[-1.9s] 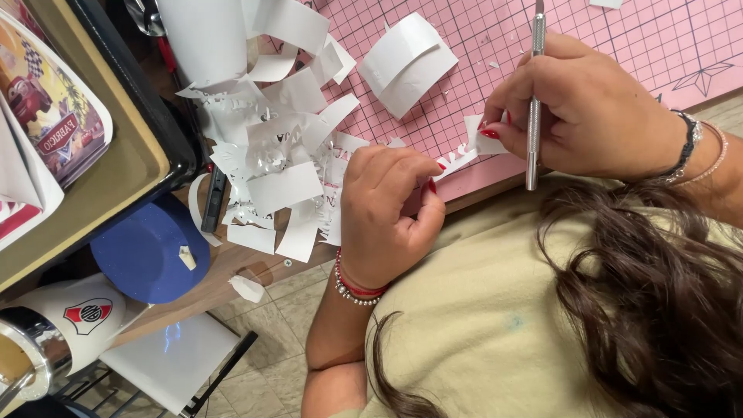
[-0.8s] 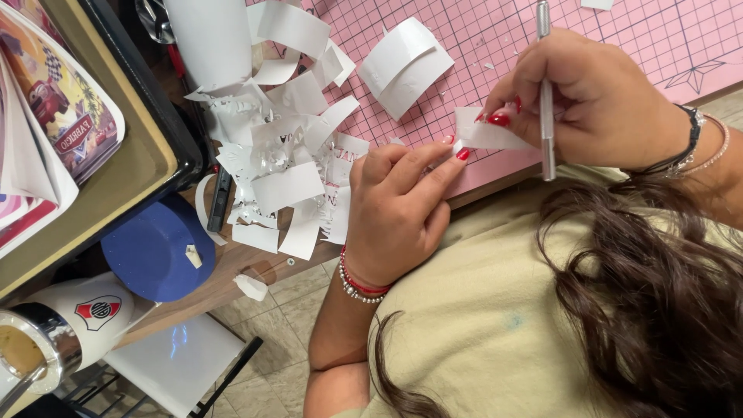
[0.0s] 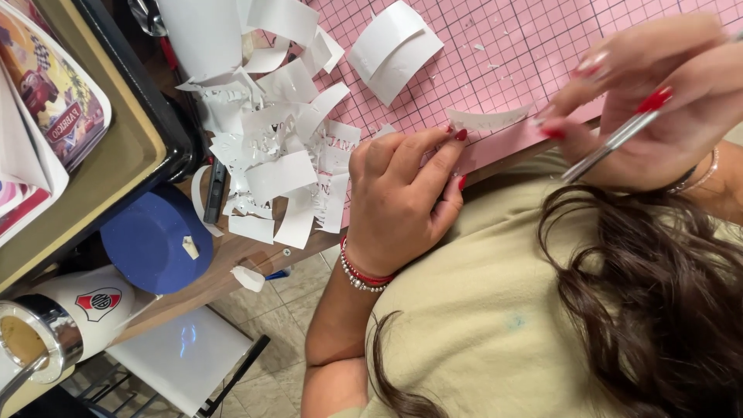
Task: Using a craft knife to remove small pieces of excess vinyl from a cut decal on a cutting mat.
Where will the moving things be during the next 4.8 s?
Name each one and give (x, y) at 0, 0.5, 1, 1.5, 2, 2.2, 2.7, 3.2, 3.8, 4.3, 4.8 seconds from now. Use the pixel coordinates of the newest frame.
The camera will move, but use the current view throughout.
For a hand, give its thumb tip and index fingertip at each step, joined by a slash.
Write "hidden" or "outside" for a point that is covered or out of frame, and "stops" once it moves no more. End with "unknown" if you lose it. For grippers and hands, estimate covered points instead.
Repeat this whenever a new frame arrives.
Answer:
silver craft knife: (644, 117) (542, 68) (533, 68) (528, 66) (549, 66) (558, 69) (566, 68) (597, 55) (636, 32) (650, 47) (627, 47)
white vinyl decal on backing paper: (488, 120) (470, 111) (469, 111) (473, 110) (478, 113) (479, 111) (485, 114) (489, 113) (510, 103) (535, 90) (520, 91)
thin strip of excess white vinyl: hidden hidden hidden hidden (386, 136) (379, 140) (372, 146) (372, 146) (372, 146) (372, 146) hidden
left hand: (456, 174)/(460, 139) (456, 177)/(458, 144) (443, 159)/(449, 144) (433, 129)/(445, 127) (377, 150)/(379, 126) (353, 156)/(331, 137) (316, 156)/(321, 149) (341, 181)/(345, 141) (484, 135)/(472, 118) (546, 111)/(547, 102) (547, 135)/(539, 120)
right hand: (541, 114)/(664, 90) (468, 126)/(487, 88) (473, 121)/(506, 97) (465, 125)/(503, 98) (474, 133)/(510, 87) (477, 132)/(523, 88) (493, 125)/(492, 99) (525, 95)/(587, 67) (579, 107)/(621, 41) (592, 117)/(630, 62) (541, 114)/(592, 62)

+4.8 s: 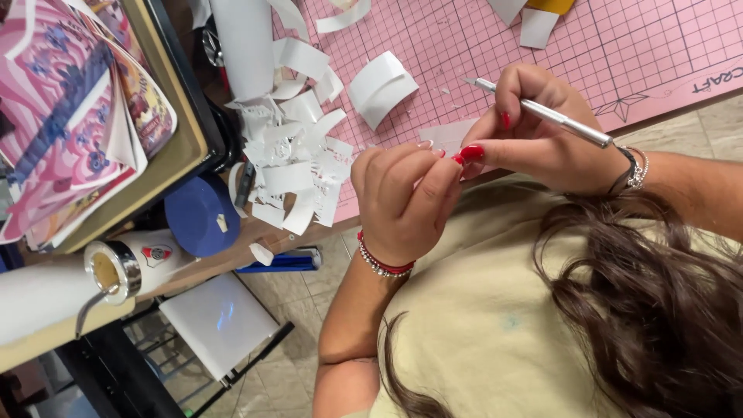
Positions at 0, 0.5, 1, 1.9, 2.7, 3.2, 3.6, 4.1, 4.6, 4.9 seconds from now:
silver craft knife: (537, 110) (530, 114) (539, 100) (507, 100) (571, 143) (539, 164) (519, 164) stops
left hand: (460, 172)/(454, 160) (416, 164)/(417, 164) (393, 153)/(411, 147) (440, 146)/(432, 144) (434, 140)/(432, 140) (438, 142)/(432, 143) (435, 139)/(425, 148) (435, 141)/(420, 151) (435, 145)/(420, 152) (415, 145)/(416, 134)
right hand: (473, 154)/(513, 119) (468, 140)/(504, 123) (470, 153)/(513, 111) (460, 149)/(481, 117) (516, 142)/(508, 154) (488, 148)/(528, 172) (470, 151)/(507, 165) stops

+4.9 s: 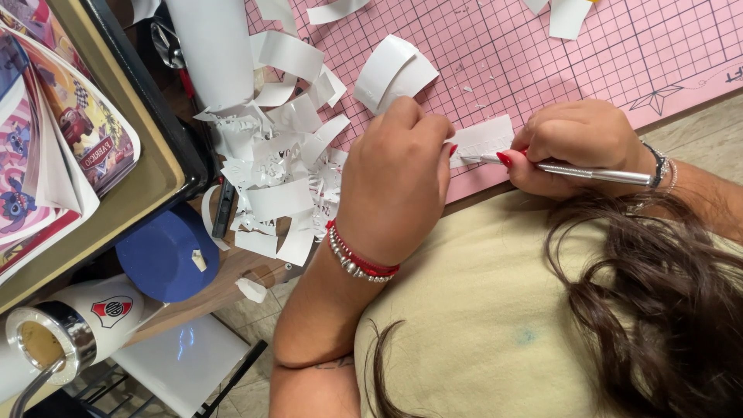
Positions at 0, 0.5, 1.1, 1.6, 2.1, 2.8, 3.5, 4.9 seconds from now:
left hand: (442, 149)/(444, 137) (453, 169)/(452, 135) (453, 165)/(450, 140) (453, 162)/(451, 139) (454, 161)/(452, 138) (451, 159)/(451, 138) (456, 164)/(457, 158) (456, 165)/(456, 158)

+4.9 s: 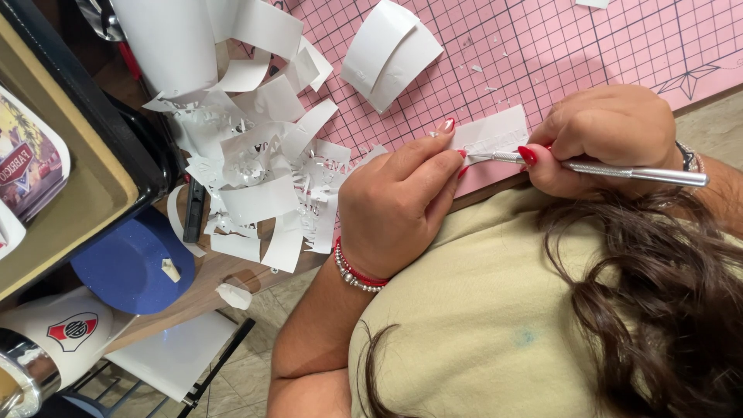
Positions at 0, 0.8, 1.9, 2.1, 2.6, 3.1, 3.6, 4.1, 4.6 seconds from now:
left hand: (460, 163)/(460, 155) (458, 162)/(455, 156) (460, 164)/(457, 155) (459, 164)/(457, 154) (459, 160)/(460, 145) (462, 163)/(464, 146) (457, 160)/(459, 138) (458, 161)/(460, 155) (461, 164)/(459, 162)

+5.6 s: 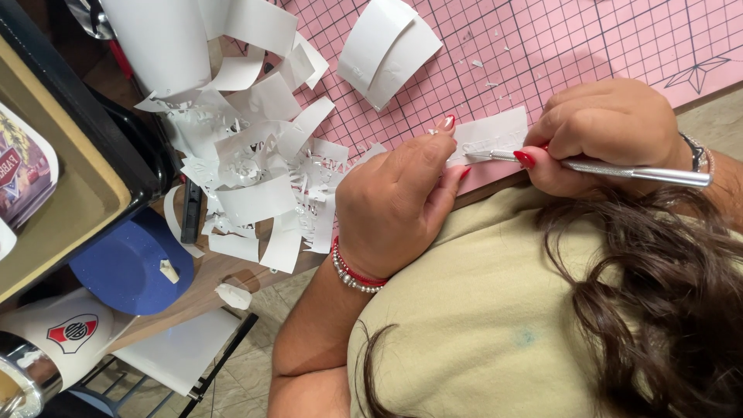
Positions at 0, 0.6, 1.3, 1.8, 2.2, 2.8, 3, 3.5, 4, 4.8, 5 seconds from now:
silver craft knife: (586, 166) (585, 167) (567, 162) (571, 175) (563, 193) (572, 202) (568, 204) (560, 202) (561, 200) (569, 187) (571, 183)
white vinyl decal on backing paper: (489, 135) (487, 137) (486, 136) (486, 137) (467, 122) (467, 135) (457, 132) (450, 133) stops
left hand: (450, 160)/(451, 133) (453, 160)/(451, 137) (449, 160)/(449, 139) (456, 160)/(445, 136) (473, 163)/(437, 141) (457, 171)/(459, 136) (464, 172)/(451, 141) (474, 172)/(444, 141) (436, 162)/(445, 138) (455, 170)/(455, 161) (457, 169)/(454, 158)
right hand: (519, 152)/(560, 155) (519, 151)/(560, 156) (502, 185)/(540, 150) (498, 182)/(549, 161) (506, 191)/(555, 180) (516, 185)/(564, 186) (511, 188)/(556, 185) (501, 186)/(544, 184) (501, 181)/(542, 182) (502, 183)/(550, 180) (505, 184)/(553, 178)

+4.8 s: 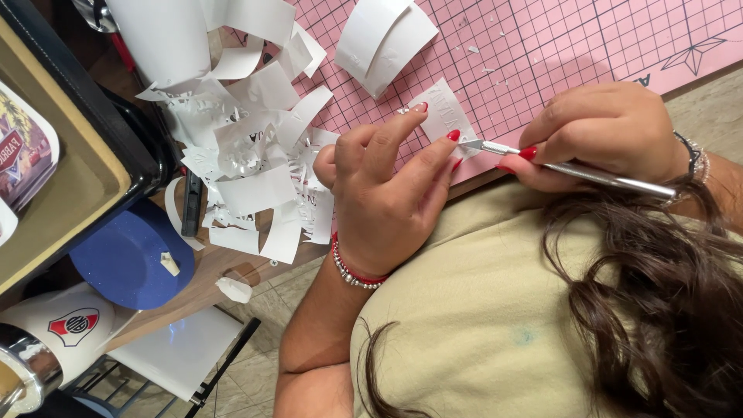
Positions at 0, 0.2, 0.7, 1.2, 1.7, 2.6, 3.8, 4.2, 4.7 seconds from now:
silver craft knife: (567, 168) (568, 164) (571, 164) (572, 161) (602, 150) (580, 158) (588, 148) (530, 151) (535, 138)
left hand: (453, 154)/(452, 146) (454, 155)/(451, 143) (455, 157)/(451, 148) (459, 160)/(455, 148) (454, 158)/(454, 150) (454, 159)/(451, 155) (477, 191)/(445, 136) (443, 162)/(419, 133) (462, 163)/(433, 172)
right hand: (499, 167)/(547, 163) (502, 168)/(550, 160) (504, 170)/(549, 162) (507, 170)/(551, 160) (531, 137)/(574, 146) (511, 152)/(558, 153) (512, 152)/(527, 131) (475, 144)/(467, 124) (475, 127)/(484, 113)

